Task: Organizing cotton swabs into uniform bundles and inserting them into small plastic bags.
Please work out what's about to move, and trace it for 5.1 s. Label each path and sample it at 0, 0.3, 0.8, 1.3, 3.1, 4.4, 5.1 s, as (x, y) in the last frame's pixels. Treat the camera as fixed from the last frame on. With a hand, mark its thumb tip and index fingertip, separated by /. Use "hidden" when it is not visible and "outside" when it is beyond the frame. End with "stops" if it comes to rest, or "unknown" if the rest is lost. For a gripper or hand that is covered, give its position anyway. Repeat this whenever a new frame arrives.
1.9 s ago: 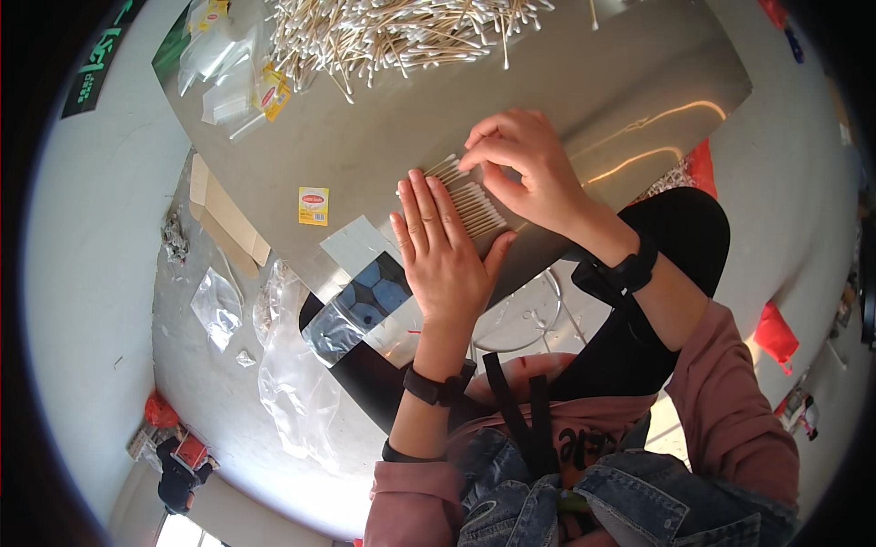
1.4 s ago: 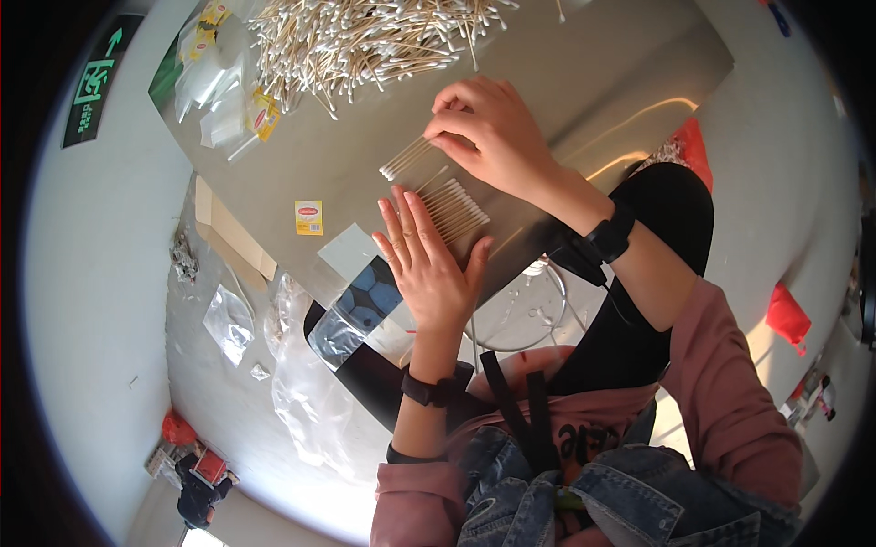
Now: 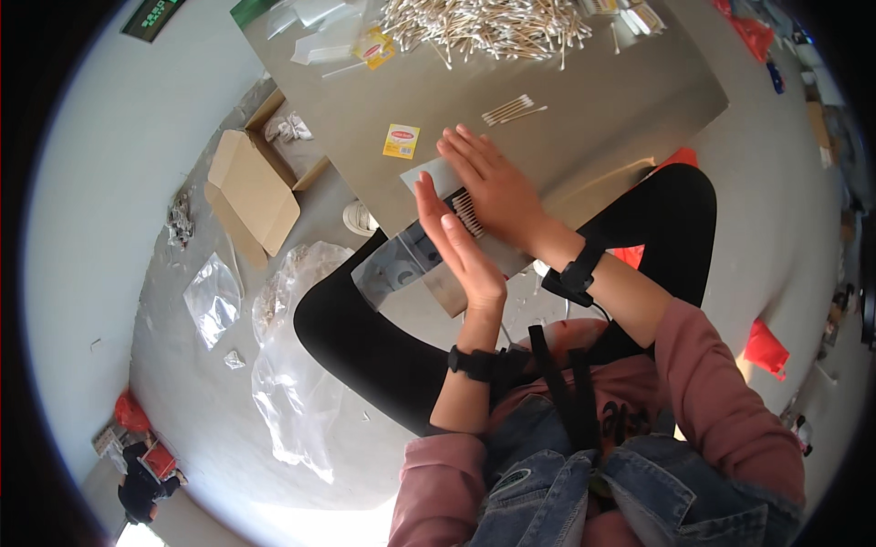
row of cotton swabs: (472, 211) (469, 215) (454, 223) (441, 236) (428, 234) (422, 247) (418, 251)
small clear plastic bag: (383, 275) (383, 275) (407, 274) (407, 272) (411, 261) (411, 269) (405, 258)
dark blue patterned flat plate: (416, 248) (416, 248) (428, 243) (421, 251) (420, 248) (442, 232) (439, 236)
left hand: (438, 218)/(410, 185) (416, 231)/(378, 199) (431, 276)/(398, 226) (431, 271)/(406, 230) (441, 256)/(408, 224) (434, 266)/(409, 225) (407, 247)/(406, 248)
right hand: (468, 179)/(447, 141) (457, 188)/(431, 153) (444, 191)/(415, 162) (429, 205)/(401, 176) (413, 203)/(377, 185) (412, 215)/(385, 186) (431, 209)/(413, 195)

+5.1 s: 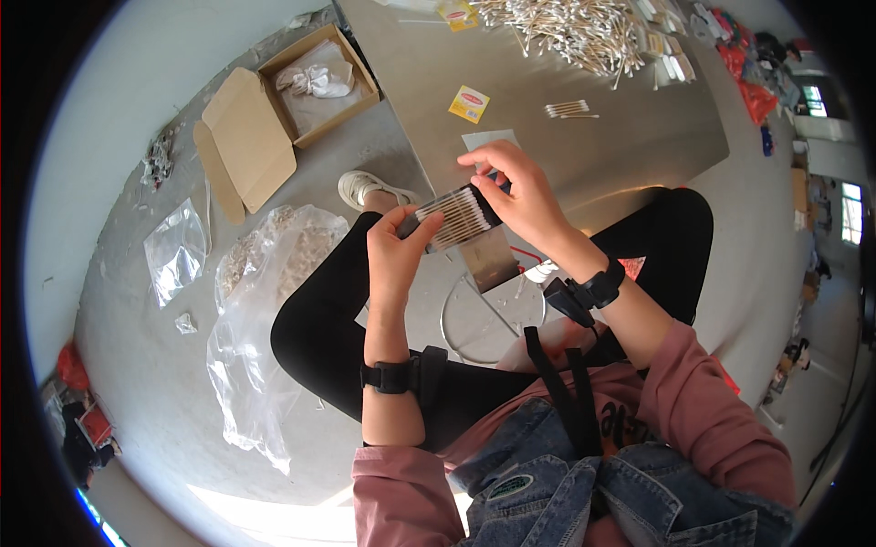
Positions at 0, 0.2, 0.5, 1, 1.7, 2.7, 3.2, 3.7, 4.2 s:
yellow paper label: (469, 104) (469, 104) (469, 104) (467, 112) (491, 212) (468, 209) (450, 215) stops
left hand: (437, 213)/(432, 216) (432, 210)/(431, 213) (436, 208)/(433, 217) (440, 210)/(433, 216) (449, 220)/(434, 222) (448, 218)/(434, 222) (450, 217)/(435, 221) (417, 221)/(419, 225) (401, 220)/(394, 218)
right hand: (478, 178)/(465, 159) (472, 194)/(468, 184) (471, 192)/(471, 180) (469, 105)/(474, 81) (490, 202)/(486, 200) (474, 198)/(483, 187) (470, 209)/(470, 197) (514, 173)/(483, 153) (515, 170)/(500, 142)

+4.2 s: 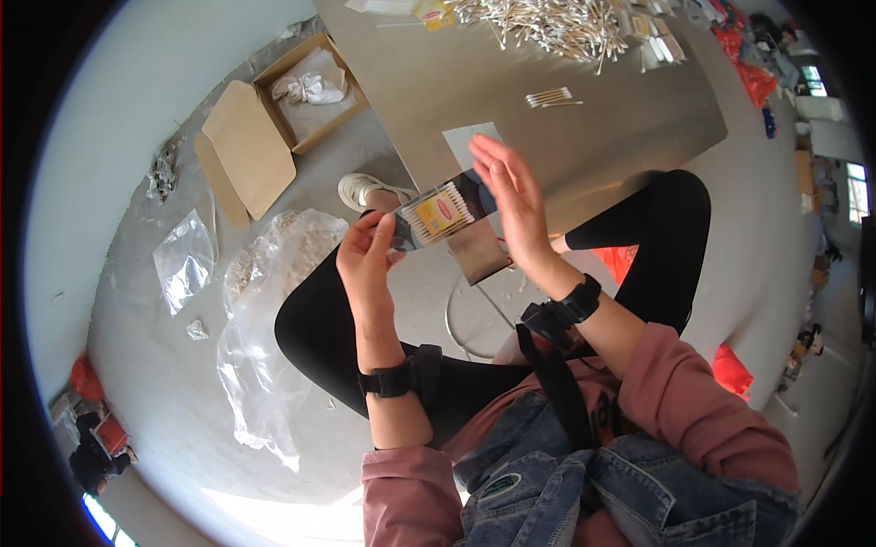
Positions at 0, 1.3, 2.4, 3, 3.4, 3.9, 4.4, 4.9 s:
dark blue patterned flat plate: (463, 200) (499, 172) stops
bunch of cotton swabs: hidden (518, 105) (515, 153) (511, 150) (493, 170) (495, 166) (511, 161) (499, 160)
single cotton swab: hidden hidden hidden hidden hidden hidden (559, 121) (679, 121)
left hand: (389, 220)/(384, 218) (538, 104)/(544, 93) (532, 148)/(536, 135) (520, 151)/(523, 142) (508, 168)/(512, 159) (508, 164)/(510, 154) (567, 172)/(528, 121) (556, 180)/(515, 124)
right hand: (493, 163)/(479, 137) (570, 136)/(567, 129) (562, 141)/(550, 121) (577, 106)/(579, 106) (563, 113)/(558, 100) (566, 164)/(568, 168) (569, 121)/(568, 111) (690, 138)/(693, 139)

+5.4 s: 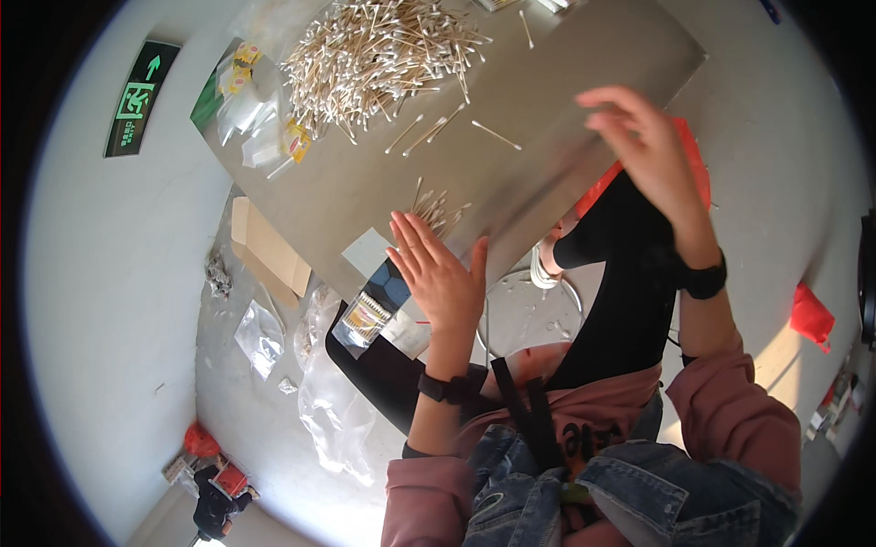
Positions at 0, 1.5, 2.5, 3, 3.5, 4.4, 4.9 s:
bunch of cotton swabs: (433, 215) (449, 228) (443, 222) (443, 222) (443, 218) (445, 228) (442, 216)
left hand: (483, 237)/(405, 213) (416, 205)/(408, 203) (442, 264)/(436, 264) (413, 237)/(380, 221) (447, 223)/(392, 199) (404, 215)/(394, 208) (402, 218)/(394, 192)
right hand: (595, 122)/(587, 103) (440, 189)/(437, 177) (480, 120)/(464, 99) (458, 159)/(448, 134) (452, 154)/(434, 140) (455, 136)/(433, 135) (440, 164)/(422, 151)

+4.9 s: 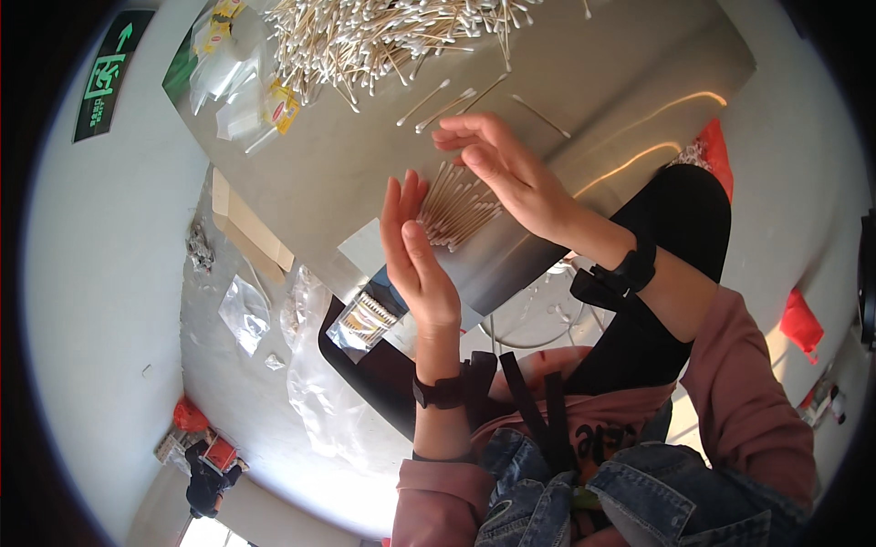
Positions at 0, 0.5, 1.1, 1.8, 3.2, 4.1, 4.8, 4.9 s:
left hand: (410, 216)/(397, 177) (376, 253)/(363, 202) (426, 213)/(417, 217) (436, 217)/(413, 195) (411, 269)/(376, 216) (512, 258)/(454, 219) (467, 260)/(428, 242) (455, 258)/(423, 245)
right hand: (464, 150)/(437, 128) (453, 182)/(427, 144) (500, 121)/(460, 103) (502, 130)/(462, 117) unknown

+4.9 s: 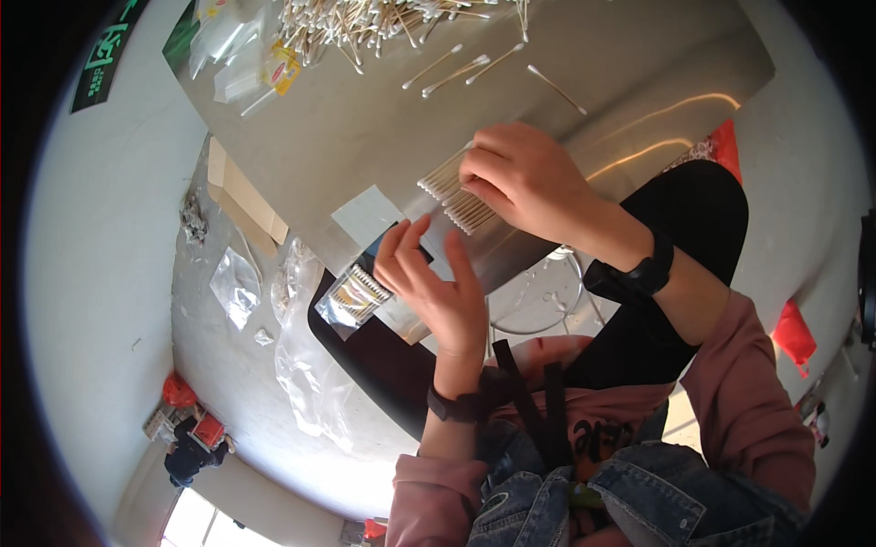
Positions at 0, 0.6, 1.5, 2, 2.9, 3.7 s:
bunch of cotton swabs: (458, 193) (460, 196) (460, 195) (464, 196) (465, 174) (469, 172)
left hand: (458, 232)/(425, 216) (437, 214)/(432, 213) (440, 212)/(433, 211) (508, 310)/(505, 310) (499, 241)/(493, 250) (526, 202)/(430, 149)
right hand: (472, 183)/(483, 178) (475, 180)/(479, 175) (472, 175)/(466, 164) (473, 178)/(469, 164) (505, 113)/(508, 101) (521, 163)/(515, 171)

